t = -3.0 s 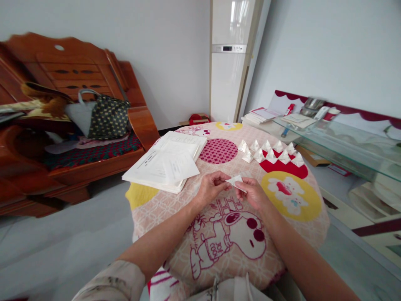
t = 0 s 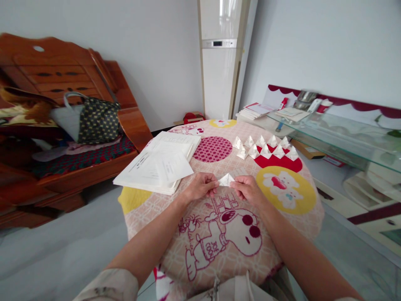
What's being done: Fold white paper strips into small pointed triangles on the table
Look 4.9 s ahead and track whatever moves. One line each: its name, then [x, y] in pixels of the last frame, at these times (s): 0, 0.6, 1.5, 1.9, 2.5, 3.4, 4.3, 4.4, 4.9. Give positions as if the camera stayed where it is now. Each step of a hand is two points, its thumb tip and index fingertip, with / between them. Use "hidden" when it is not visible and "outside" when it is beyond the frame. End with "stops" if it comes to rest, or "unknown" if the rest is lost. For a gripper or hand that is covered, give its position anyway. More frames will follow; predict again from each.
small folded white paper: [226, 180] [225, 178] [222, 183] [223, 181] [224, 184] [226, 183] [224, 187] stops
left hand: [222, 183]/[216, 188] [219, 176]/[218, 179] [216, 178]/[219, 172] [219, 180]/[222, 174] [222, 182]/[225, 180] [224, 187]/[228, 181] [225, 182]/[224, 177] [224, 182]/[223, 176] [225, 182]/[223, 180]
right hand: [230, 183]/[236, 192] [228, 182]/[230, 192] [231, 185]/[224, 176] [228, 184]/[225, 185] [226, 184]/[228, 192] [230, 183]/[226, 183] [229, 182]/[225, 179] [228, 181]/[225, 179] [225, 184]/[226, 189]

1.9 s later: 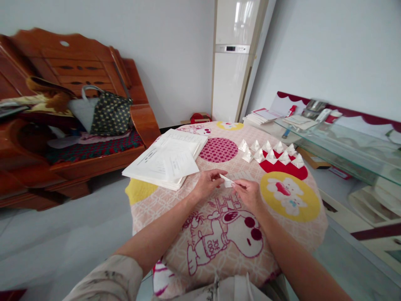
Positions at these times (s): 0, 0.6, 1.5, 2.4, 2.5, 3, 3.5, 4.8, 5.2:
small folded white paper: [227, 181] [228, 185] [230, 184] [229, 188] [228, 188] [229, 190] [226, 189] [223, 192] [229, 184]
left hand: [224, 181]/[227, 175] [227, 182]/[230, 181] [228, 187]/[233, 183] [230, 182]/[229, 178] [229, 182]/[228, 177] [230, 183]/[228, 181] [228, 181]/[222, 188] [232, 187]/[226, 191] [230, 178]/[226, 189]
right hand: [233, 185]/[229, 186] [231, 185]/[232, 194] [234, 184]/[230, 184] [234, 183]/[230, 180] [233, 182]/[230, 180] [230, 185]/[230, 190] [226, 190]/[229, 198] [226, 192]/[230, 200] [231, 186]/[232, 195]

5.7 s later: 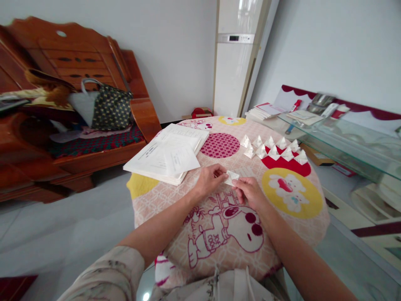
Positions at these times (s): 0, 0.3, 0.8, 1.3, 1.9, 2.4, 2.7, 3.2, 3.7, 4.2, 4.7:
small folded white paper: [231, 178] [234, 184] [235, 189] [233, 187] [233, 187] [232, 186] [232, 186] [233, 188] [235, 182] stops
left hand: [228, 176]/[226, 177] [235, 192]/[235, 185] [231, 192]/[232, 192] [231, 192]/[228, 195] [227, 187]/[226, 189] [225, 185]/[224, 189] [225, 186]/[224, 185] [230, 186]/[228, 186] [233, 182]/[227, 180] stops
right hand: [232, 181]/[234, 189] [232, 186]/[233, 192] [241, 186]/[238, 188] [238, 194]/[234, 196] [236, 185]/[233, 188] [235, 183]/[233, 184] [234, 183]/[234, 185] [236, 185]/[235, 184] [239, 180]/[240, 184] stops

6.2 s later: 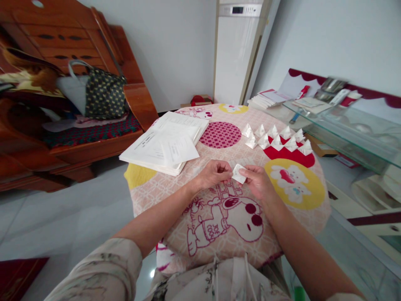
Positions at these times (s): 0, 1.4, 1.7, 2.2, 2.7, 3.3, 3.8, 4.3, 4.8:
small folded white paper: [239, 173] [236, 177] [236, 177] [236, 168] [235, 170] [234, 171] [233, 186] [235, 186] [233, 182]
left hand: [236, 175]/[229, 178] [240, 176]/[237, 184] [238, 173]/[231, 179] [235, 172]/[229, 171] [233, 173]/[230, 170] [232, 171]/[230, 169] [223, 182]/[230, 186] [230, 189]/[228, 190] [228, 186]/[227, 188]
right hand: [239, 170]/[240, 177] [236, 169]/[237, 180] [236, 170]/[237, 180] [234, 174]/[236, 177] [235, 175]/[237, 177] [240, 169]/[237, 168] [234, 181]/[235, 181] [242, 188]/[235, 183] [240, 186]/[240, 188]

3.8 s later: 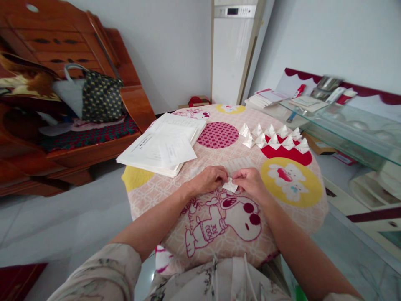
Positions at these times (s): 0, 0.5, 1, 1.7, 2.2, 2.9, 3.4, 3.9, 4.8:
small folded white paper: [231, 186] [233, 186] [231, 182] [231, 182] [231, 181] [231, 181] [231, 178] stops
left hand: [221, 182]/[228, 186] [228, 189]/[226, 190] [226, 185]/[226, 188] [224, 181]/[222, 186] [224, 181]/[222, 185] [225, 182]/[227, 178] [228, 181]/[229, 175] [231, 179]/[229, 171] [231, 180]/[229, 170]
right hand: [232, 181]/[233, 180] [240, 187]/[233, 183] [238, 185]/[238, 188] [237, 180]/[240, 186] [237, 181]/[240, 185] [238, 183]/[239, 184] [238, 179]/[241, 184] [236, 175]/[240, 184] [233, 180]/[238, 184]

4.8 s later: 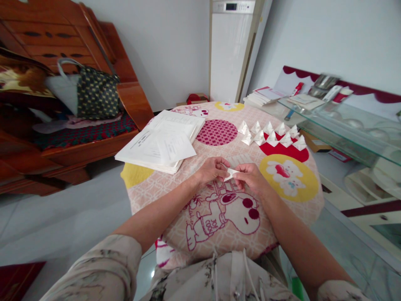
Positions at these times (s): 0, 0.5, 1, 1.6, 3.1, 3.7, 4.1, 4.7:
right hand: [232, 176]/[237, 180] [238, 171]/[240, 177] [230, 174]/[234, 180] [231, 173]/[236, 180] [238, 169]/[233, 164] [235, 168]/[233, 170] [237, 170]/[234, 170] [236, 172]/[235, 175]

